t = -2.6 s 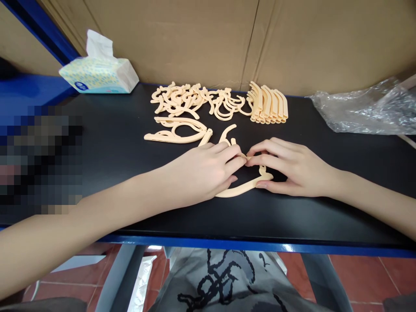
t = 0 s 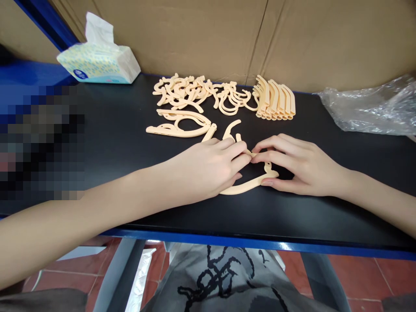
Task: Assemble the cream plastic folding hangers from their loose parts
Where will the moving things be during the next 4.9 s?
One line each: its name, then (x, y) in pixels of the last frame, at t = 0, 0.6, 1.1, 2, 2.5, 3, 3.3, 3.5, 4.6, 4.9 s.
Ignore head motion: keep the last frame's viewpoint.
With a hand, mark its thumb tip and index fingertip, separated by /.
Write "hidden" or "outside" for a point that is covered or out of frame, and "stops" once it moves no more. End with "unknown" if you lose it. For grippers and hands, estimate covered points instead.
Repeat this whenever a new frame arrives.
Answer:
cream folding hanger body with hook: (241, 188) (241, 188) (242, 189) (242, 188) (242, 189) (241, 189) (240, 187) (243, 186) (248, 177) (247, 178)
small curved cream hanger clip: (257, 157) (258, 157) (258, 157) (257, 156) (257, 157) (257, 157) (257, 156) (259, 156) (260, 140) (259, 147)
left hand: (240, 175)/(246, 161) (240, 175)/(246, 161) (240, 176)/(246, 160) (240, 176)/(246, 161) (240, 176)/(246, 161) (240, 175)/(246, 161) (239, 173)/(247, 161) (241, 173)/(254, 161) (245, 185)/(235, 171) (244, 184)/(232, 170)
right hand: (261, 182)/(254, 164) (261, 182)/(254, 164) (261, 182)/(254, 164) (261, 182)/(253, 164) (262, 182)/(252, 165) (261, 183)/(253, 164) (261, 182)/(253, 160) (263, 180)/(255, 153) (274, 140)/(272, 137) (274, 144)/(268, 148)

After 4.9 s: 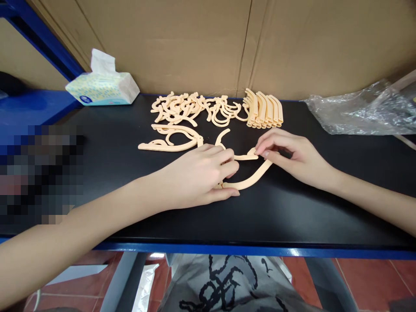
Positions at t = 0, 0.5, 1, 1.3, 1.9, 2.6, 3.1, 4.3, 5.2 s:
cream folding hanger body with hook: (240, 185) (237, 177) (239, 177) (240, 174) (238, 178) (240, 173) (240, 176) (238, 180) (238, 180)
small curved cream hanger clip: (250, 156) (246, 160) (254, 153) (257, 148) (251, 152) (254, 152) (253, 154) stops
complete cream folding hanger: (173, 139) (172, 138) (168, 139) (165, 140) stops
left hand: (238, 192)/(226, 178) (233, 185)/(227, 177) (232, 182)/(227, 177) (234, 179)/(228, 175) (230, 179)/(228, 177) (235, 179)/(229, 176) (236, 180)/(225, 177) (232, 184)/(224, 180) (231, 184)/(225, 179)
right hand: (262, 152)/(258, 156) (257, 174)/(256, 173) (257, 159)/(268, 167) (260, 153)/(272, 163) (258, 161)/(264, 166) (257, 155)/(272, 165) (257, 158)/(271, 165) (257, 163)/(261, 168) (258, 162)/(261, 168)

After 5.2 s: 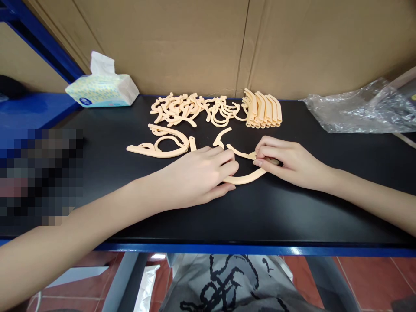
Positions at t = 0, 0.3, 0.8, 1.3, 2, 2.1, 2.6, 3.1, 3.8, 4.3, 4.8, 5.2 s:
cream folding hanger body with hook: (238, 180) (238, 180) (238, 180) (239, 180) (239, 180) (238, 180) (239, 180) (239, 180) (241, 181) (240, 176) (239, 170) (241, 183)
small curved cream hanger clip: (218, 139) (218, 139) (218, 139) (218, 139) (218, 139) (218, 139) (218, 139) (218, 139) (218, 139) (218, 139) (220, 139) (227, 145)
left hand: (231, 184)/(225, 179) (231, 184)/(225, 179) (231, 184)/(227, 178) (231, 184)/(227, 178) (231, 184)/(225, 178) (231, 184)/(226, 178) (231, 184)/(226, 178) (231, 184)/(228, 177) (232, 188)/(232, 177) (229, 178)/(230, 174) (227, 168)/(228, 173) (233, 186)/(236, 184)
right hand: (257, 162)/(261, 168) (257, 163)/(260, 168) (257, 163)/(262, 169) (257, 163)/(262, 169) (258, 163)/(262, 169) (258, 163)/(262, 168) (258, 163)/(262, 169) (257, 164)/(262, 169) (258, 164)/(264, 169) (257, 165)/(262, 168) (257, 167)/(263, 170) (253, 169)/(253, 161)

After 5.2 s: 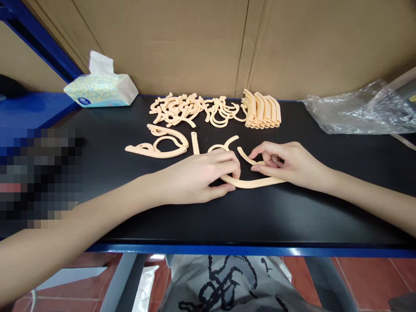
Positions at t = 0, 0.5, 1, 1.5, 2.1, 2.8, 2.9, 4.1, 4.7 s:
cream folding hanger body with hook: (239, 184) (243, 185) (261, 195) (254, 198) (271, 182) (266, 183) (268, 184) (274, 183) (273, 177)
small curved cream hanger clip: (254, 162) (259, 155) (254, 157) (255, 148) (256, 134) (258, 135) (257, 135) hidden (271, 134)
small curved cream hanger clip: (226, 146) (229, 151) (247, 175) (239, 170) (239, 162) (229, 162) (228, 163) (235, 174) (231, 184)
left hand: (231, 186)/(234, 185) (228, 188)/(248, 176) (219, 165)/(236, 165) (230, 170)/(236, 166) (231, 172)/(237, 167) (226, 172)/(220, 170) (227, 172)/(226, 165) (228, 167)/(235, 170) (234, 182)/(229, 181)
right hand: (252, 169)/(252, 161) (259, 159)/(250, 160) (265, 158)/(253, 165) (256, 190)/(247, 174) (265, 154)/(258, 160) (253, 176)/(258, 170) (256, 172)/(262, 172) (258, 156)/(257, 155) (257, 177)/(251, 171)

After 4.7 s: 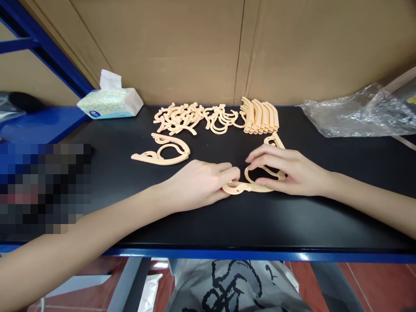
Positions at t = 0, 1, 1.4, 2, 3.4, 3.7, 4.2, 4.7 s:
cream folding hanger body with hook: (272, 182) (269, 184) (270, 183) (271, 177) (267, 172) (267, 173) (263, 171) (260, 166)
small curved cream hanger clip: (268, 140) (240, 166) (239, 165) (243, 158) (243, 158) (242, 160) (243, 159) (239, 155)
small curved cream hanger clip: (231, 189) (229, 193) (229, 196) (229, 199) (227, 183) (228, 183) (226, 176) (230, 176)
left hand: (235, 187)/(229, 186) (234, 192)/(230, 191) (232, 192)/(231, 192) (232, 198)/(238, 196) (226, 182)/(237, 171) (225, 180)/(236, 172) (234, 180)/(219, 181) (234, 181)/(221, 186)
right hand: (256, 182)/(250, 176) (257, 183)/(249, 176) (258, 173)/(247, 168) (262, 161)/(248, 162) (262, 155)/(249, 155) (266, 158)/(251, 155) (255, 188)/(256, 186) (256, 183)/(254, 179)

